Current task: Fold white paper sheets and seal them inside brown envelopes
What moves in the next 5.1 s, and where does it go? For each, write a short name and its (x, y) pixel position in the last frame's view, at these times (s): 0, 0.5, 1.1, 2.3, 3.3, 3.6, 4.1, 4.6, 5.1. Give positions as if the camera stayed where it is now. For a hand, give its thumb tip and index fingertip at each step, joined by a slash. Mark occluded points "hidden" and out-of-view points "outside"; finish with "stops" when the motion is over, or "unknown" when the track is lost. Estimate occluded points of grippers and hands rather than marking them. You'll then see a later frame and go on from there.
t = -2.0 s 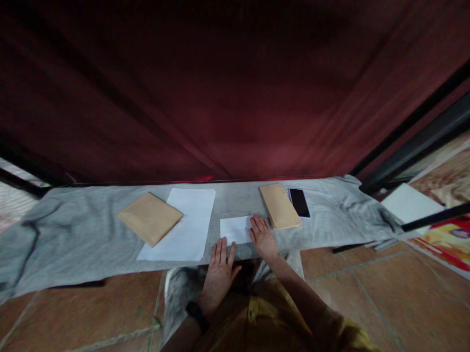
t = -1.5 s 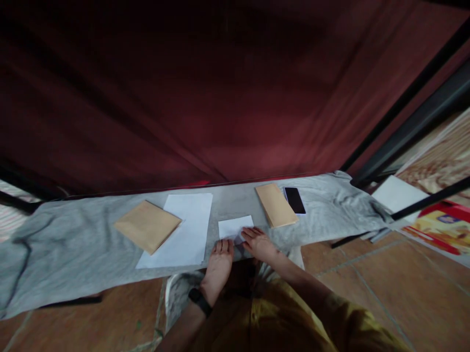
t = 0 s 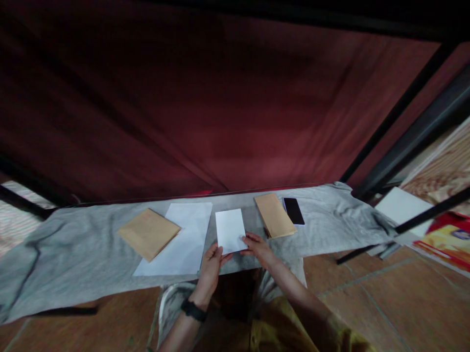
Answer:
folded white paper: (231, 231) (231, 245) (232, 235) (240, 238) (236, 238) (235, 240) (235, 241) (238, 238) (237, 236)
left hand: (226, 247)/(225, 246) (219, 242)/(216, 245) (227, 255)/(226, 256) (237, 256)/(237, 243) (233, 247)/(229, 233) (231, 247)/(225, 233) (237, 267)/(229, 249) (240, 247)/(235, 233) (234, 250)/(235, 234)
right hand: (244, 238)/(242, 238) (245, 240)/(245, 242) (241, 244)/(242, 245) (249, 244)/(252, 247) (241, 242)/(241, 229) (241, 242)/(243, 228) (241, 242)/(243, 227) (242, 242)/(243, 228) (236, 241)/(233, 232)

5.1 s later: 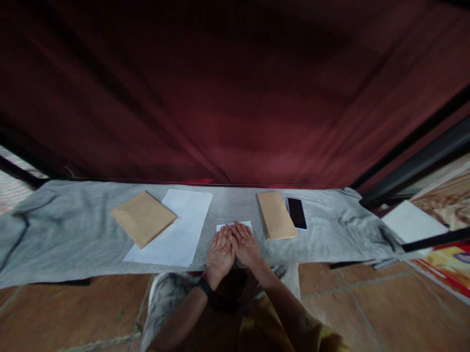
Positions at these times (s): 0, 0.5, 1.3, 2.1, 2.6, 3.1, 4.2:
left hand: (230, 246)/(233, 230) (225, 244)/(222, 229) (231, 268)/(221, 248) (243, 263)/(238, 240) (245, 275)/(240, 244) (245, 274)/(239, 246) (228, 241)/(224, 226)
right hand: (234, 237)/(231, 227) (241, 238)/(246, 224) (241, 238)/(246, 224) (242, 239)/(247, 225) (248, 241)/(250, 227) (233, 242)/(230, 232) (244, 228)/(239, 223)

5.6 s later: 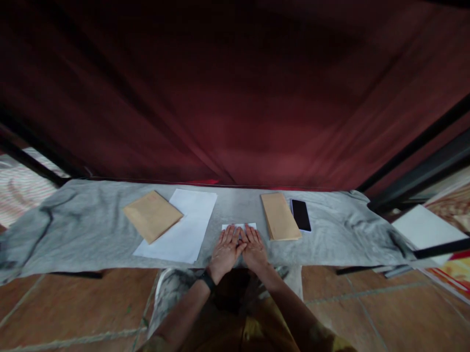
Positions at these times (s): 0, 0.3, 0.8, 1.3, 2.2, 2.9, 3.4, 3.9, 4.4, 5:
left hand: (243, 245)/(239, 230) (236, 244)/(229, 228) (233, 244)/(229, 228) (233, 245)/(227, 229) (235, 274)/(234, 253) (234, 266)/(239, 249) (242, 243)/(238, 228) (239, 243)/(238, 228) (239, 250)/(234, 233) (234, 273)/(234, 250)
right hand: (241, 243)/(240, 230) (249, 241)/(249, 228) (239, 238)/(239, 226) (245, 240)/(250, 226) (245, 240)/(250, 226) (237, 253)/(238, 238) (245, 251)/(246, 237) (246, 238)/(247, 226) (246, 239)/(249, 225) (250, 242)/(252, 229)

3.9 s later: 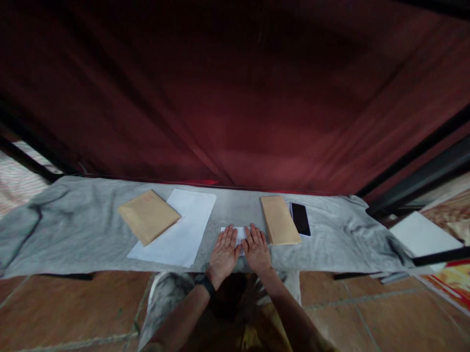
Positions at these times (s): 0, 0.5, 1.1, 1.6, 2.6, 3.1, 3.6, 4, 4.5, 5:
folded white paper: (239, 239) (238, 240) (238, 242) (239, 240) (236, 244) (236, 237) (230, 239) stops
left hand: (238, 247)/(236, 231) (238, 253)/(233, 236) (232, 278)/(232, 254) (231, 280)/(228, 254) (219, 238)/(222, 239) (227, 247)/(224, 232) (242, 266)/(238, 247) (237, 254)/(234, 237) (240, 274)/(241, 250) (239, 272)/(237, 251)
right hand: (245, 241)/(246, 229) (244, 243)/(248, 228) (249, 246)/(251, 232) (254, 240)/(257, 231) (250, 243)/(247, 239) (251, 235)/(247, 234) unknown

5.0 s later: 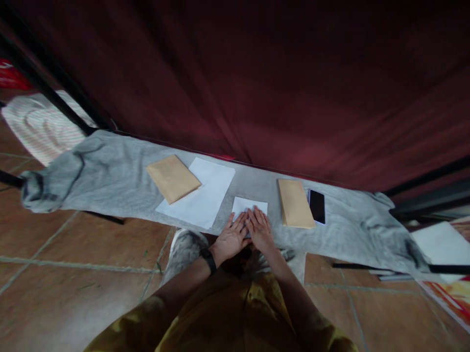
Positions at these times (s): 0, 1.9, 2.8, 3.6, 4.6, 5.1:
brown envelope: (173, 178) hidden (217, 198) (237, 239) (235, 235) (232, 236)
right hand: (248, 223)/(249, 211) (254, 222)/(258, 210) (242, 212)/(238, 211) (258, 245)/(253, 247) (263, 229)/(258, 225) (262, 244)/(251, 241)

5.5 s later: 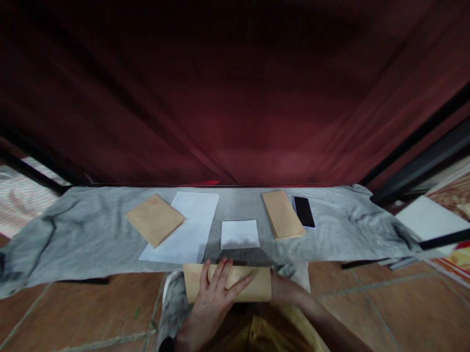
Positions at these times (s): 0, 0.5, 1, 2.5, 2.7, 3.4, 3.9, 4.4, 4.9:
folded white paper: (240, 234) (240, 234) (240, 234) (242, 245) (244, 247) (239, 253) (240, 254) (244, 244) (254, 237)
brown envelope: (228, 283) (208, 265) (200, 262) (187, 264) (188, 266) (203, 260) (210, 261) (213, 260) (221, 238)
left hand: (232, 291)/(248, 275) (213, 273)/(215, 248) (210, 271)/(191, 252) (198, 269)/(192, 248) (198, 271)/(196, 249) (212, 270)/(205, 247) (217, 270)/(211, 248) (218, 270)/(219, 247) (213, 267)/(206, 258)

